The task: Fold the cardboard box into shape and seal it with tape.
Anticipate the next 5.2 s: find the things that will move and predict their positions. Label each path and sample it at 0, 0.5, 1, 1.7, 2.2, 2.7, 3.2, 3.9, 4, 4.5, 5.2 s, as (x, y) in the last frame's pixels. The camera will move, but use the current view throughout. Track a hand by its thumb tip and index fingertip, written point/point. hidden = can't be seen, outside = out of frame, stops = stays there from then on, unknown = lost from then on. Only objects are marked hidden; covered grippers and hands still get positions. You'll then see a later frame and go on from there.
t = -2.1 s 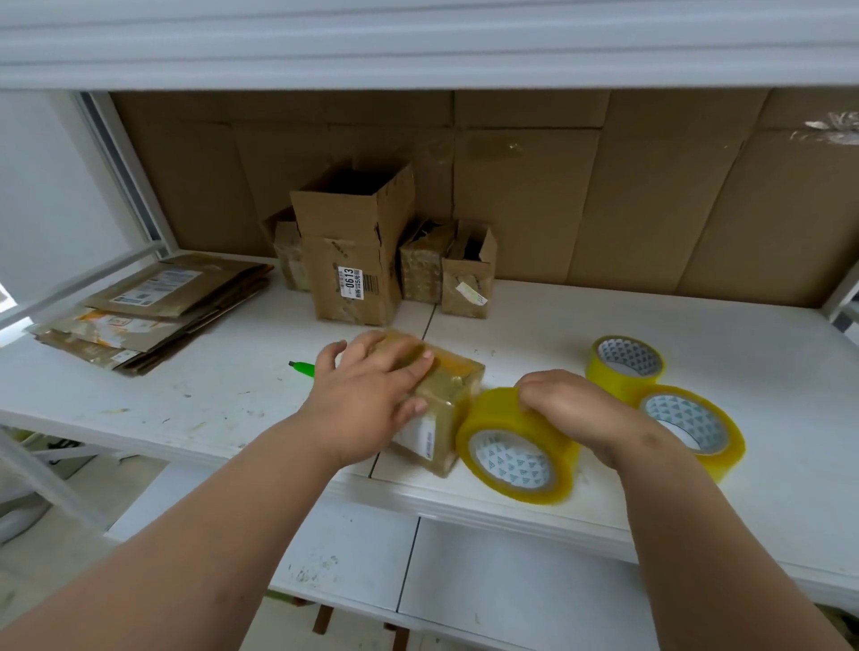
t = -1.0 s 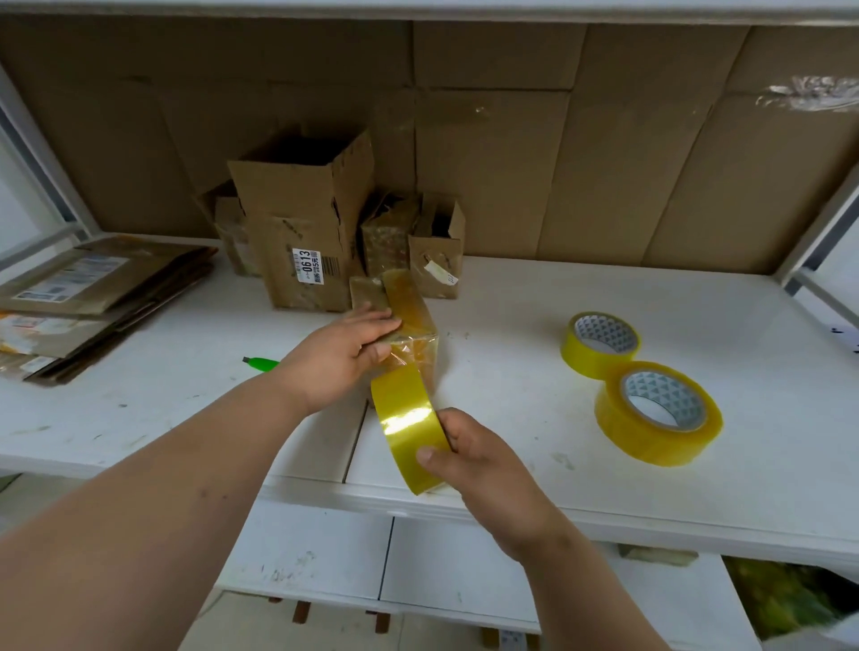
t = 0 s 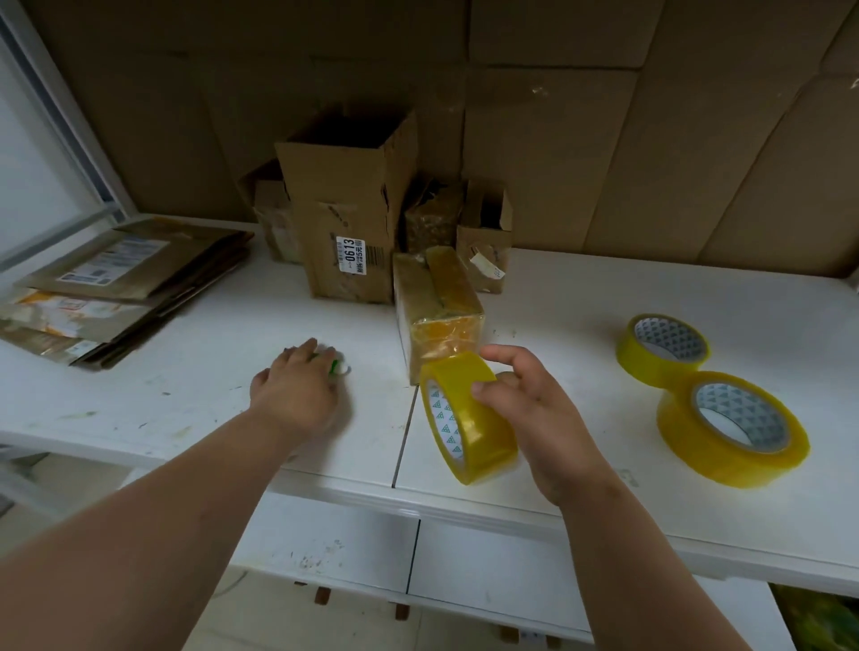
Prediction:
green utility knife: (329, 364) (348, 345) (461, 352) (540, 341) (504, 332) (464, 344) (465, 348) (502, 383) hidden hidden hidden
left hand: (330, 378)/(334, 347) (338, 346)/(350, 335) (428, 359)/(447, 336) (467, 358)/(442, 354) (460, 365)/(448, 368) (469, 360)/(448, 358) (466, 371)/(448, 363) (473, 375)/(451, 362) (472, 374)/(452, 361) (475, 357)/(447, 363) (444, 350)/(440, 309)
right hand: (472, 376)/(475, 348) (482, 397)/(471, 362) (455, 352)/(460, 318) (542, 342)/(545, 345) (497, 332)/(485, 324) (478, 344)/(464, 334) (477, 340)/(463, 339) (501, 353)/(493, 358) (471, 340)/(463, 357) (455, 366)/(446, 369) (466, 364)/(474, 368)

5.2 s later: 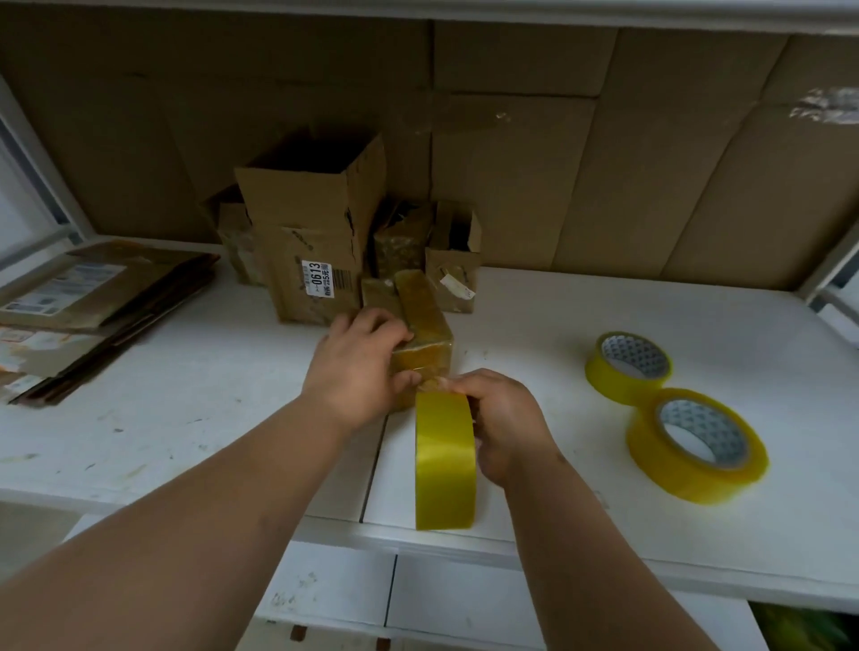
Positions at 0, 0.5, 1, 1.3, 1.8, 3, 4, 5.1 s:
small taped cardboard box: (413, 333) (417, 331) (421, 320) (421, 320) (421, 320) (414, 325) (416, 342) (426, 353)
yellow tape roll: (444, 459) (436, 461) (437, 468) (449, 464) (461, 449) (535, 387) (513, 385) (509, 414)
left hand: (414, 375)/(409, 333) (413, 356)/(409, 298) (444, 385)/(442, 394) (423, 374)/(431, 386) (428, 346)/(430, 355) (441, 350)/(415, 314) (432, 388)/(418, 331) (466, 359)/(463, 339)
right hand: (436, 390)/(443, 393) (449, 389)/(453, 388) (453, 391)/(450, 393) (439, 380)/(439, 375) (451, 393)/(441, 347) (529, 323)/(520, 329) (508, 321)/(498, 330) (477, 333)/(477, 366)

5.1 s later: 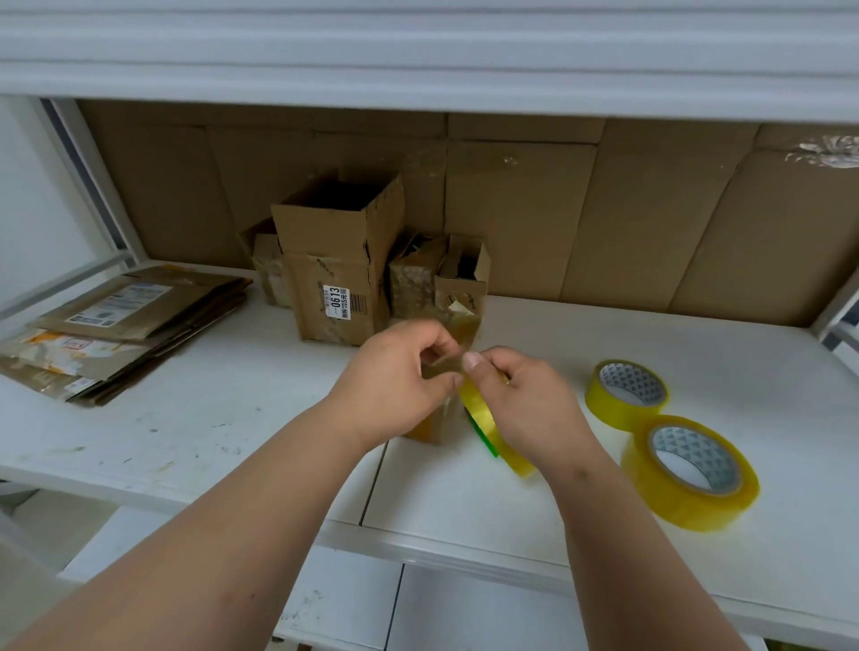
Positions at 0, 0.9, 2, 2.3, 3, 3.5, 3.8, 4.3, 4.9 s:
small taped cardboard box: (429, 381) (429, 381) (429, 381) (429, 381) (429, 381) (428, 367) (427, 363) (430, 358) (416, 338)
yellow tape roll: (497, 427) (505, 459) (511, 436) (504, 438) (485, 438) (473, 439) (472, 438) (475, 439) (437, 435)
left hand: (460, 375)/(457, 357) (435, 355)/(445, 370) (378, 357)/(382, 355) (370, 367)/(372, 370) (366, 367)/(387, 373) (387, 372)/(381, 363) (381, 372)/(388, 369) (394, 369)/(387, 361) (387, 327)/(376, 306)
right hand: (470, 352)/(470, 382) (505, 423)/(495, 359) (476, 375)/(488, 394) (463, 378)/(484, 398) (461, 381)/(467, 393) (428, 381)/(462, 389) (414, 377)/(460, 390) (428, 381)/(457, 386) (400, 378)/(415, 387)

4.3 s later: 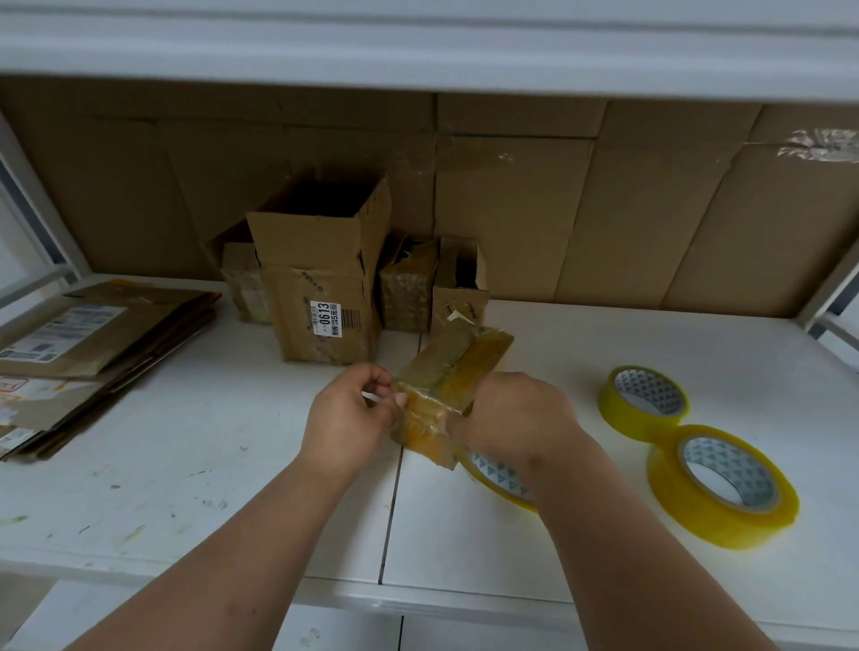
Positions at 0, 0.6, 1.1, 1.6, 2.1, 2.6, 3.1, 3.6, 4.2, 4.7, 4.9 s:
small taped cardboard box: (447, 384) (442, 367) (440, 364) (441, 369) (451, 366) stops
yellow tape roll: (501, 470) (463, 473) (428, 450) (425, 482) (428, 480) (413, 483) stops
green utility knife: (506, 451) (506, 451) (506, 451) (506, 451) (506, 451) (505, 443) (521, 363) (431, 396) (417, 402) (425, 407) (435, 407)
left hand: (401, 395)/(395, 387) (392, 348)/(376, 323) (408, 377)/(396, 337) (407, 370)/(393, 337) (396, 372)/(392, 386) (398, 403)/(399, 428) (411, 410)/(410, 415) (411, 420)/(406, 421) (413, 417)/(407, 419) stops
right hand: (443, 407)/(474, 410) (415, 409)/(432, 417) (403, 428)/(400, 396) (424, 443)/(426, 412) (419, 454)/(428, 402) (488, 452)/(509, 429) (521, 373)/(519, 366) (431, 387)/(422, 400) (427, 378)/(434, 394) (440, 387)/(444, 403) (447, 381)/(447, 398)

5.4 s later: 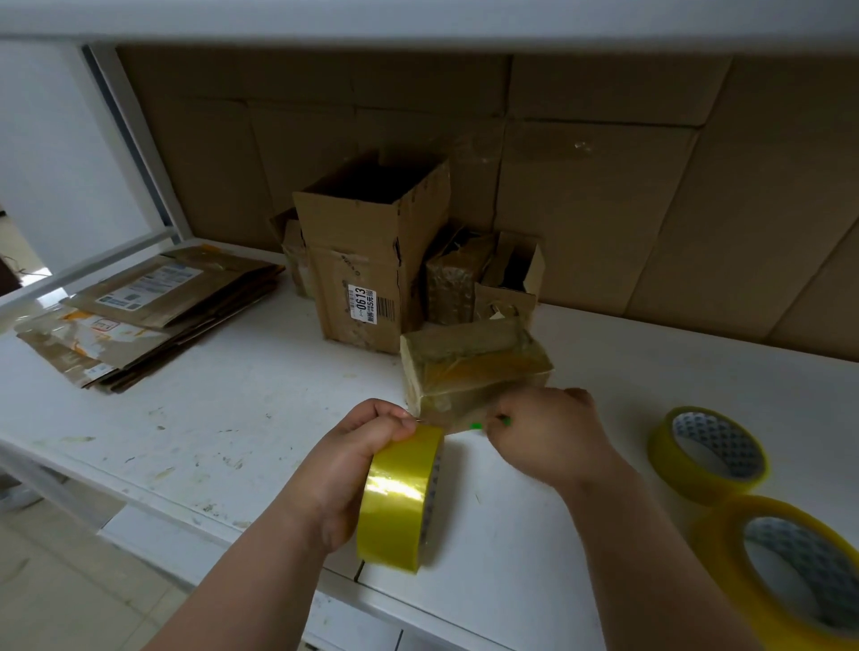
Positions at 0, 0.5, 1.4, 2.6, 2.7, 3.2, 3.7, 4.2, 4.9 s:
small taped cardboard box: (474, 372) (474, 372) (468, 362) (403, 385) (409, 385) (405, 395) (409, 407) stops
yellow tape roll: (400, 497) (403, 495) (408, 488) (481, 498) (484, 500) (486, 519) (457, 538) (495, 543) (515, 579)
green utility knife: (491, 421) (519, 494) stops
left hand: (413, 429)/(412, 423) (420, 430)/(421, 419) (419, 385)/(444, 357) (318, 373)/(367, 355) (355, 355)/(379, 361) (406, 421)/(413, 392) (473, 451)/(467, 428) (475, 456)/(463, 442) (483, 451)/(469, 462)
right hand: (497, 409)/(502, 431) (430, 408)/(431, 433) (441, 415)/(448, 423) (483, 412)/(483, 423) (481, 408)/(483, 421) (485, 421)/(483, 431) (457, 431)/(456, 451) (484, 431)/(478, 445) (491, 456)/(479, 471)

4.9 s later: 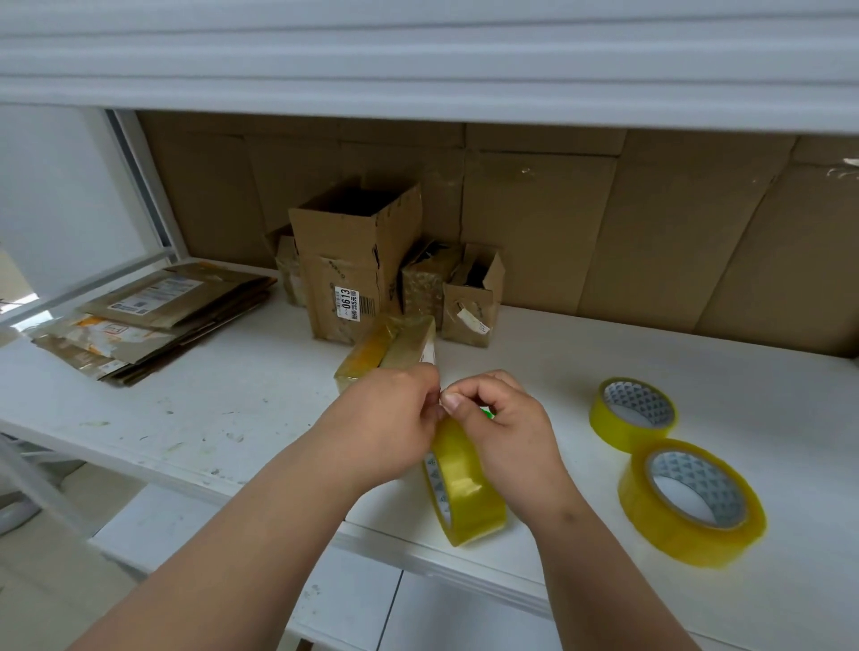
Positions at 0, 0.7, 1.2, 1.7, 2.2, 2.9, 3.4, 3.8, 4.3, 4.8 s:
small taped cardboard box: (392, 357) (392, 357) (392, 357) (392, 357) (392, 357) (392, 357) (365, 361) (369, 364) (374, 360) (376, 358)
yellow tape roll: (464, 483) (425, 422) (455, 422) (476, 405) (479, 418) (467, 424) (465, 427) (463, 427) (456, 427) (463, 423)
left hand: (441, 396)/(430, 402) (355, 357)/(352, 373) (308, 332)/(307, 347) (300, 345)/(298, 353) (306, 373)/(306, 380) (328, 400)/(334, 387) (331, 371)/(342, 413) (355, 362)/(331, 335) (394, 389)/(392, 365) (386, 387)/(387, 372)
right hand: (447, 398)/(436, 405) (450, 435)/(454, 446) (472, 401)/(458, 403) (456, 358)/(459, 367) (452, 368)/(455, 380) (413, 373)/(457, 387) (417, 372)/(454, 387) (413, 373)/(455, 387) (422, 372)/(444, 386) (435, 361)/(448, 386)

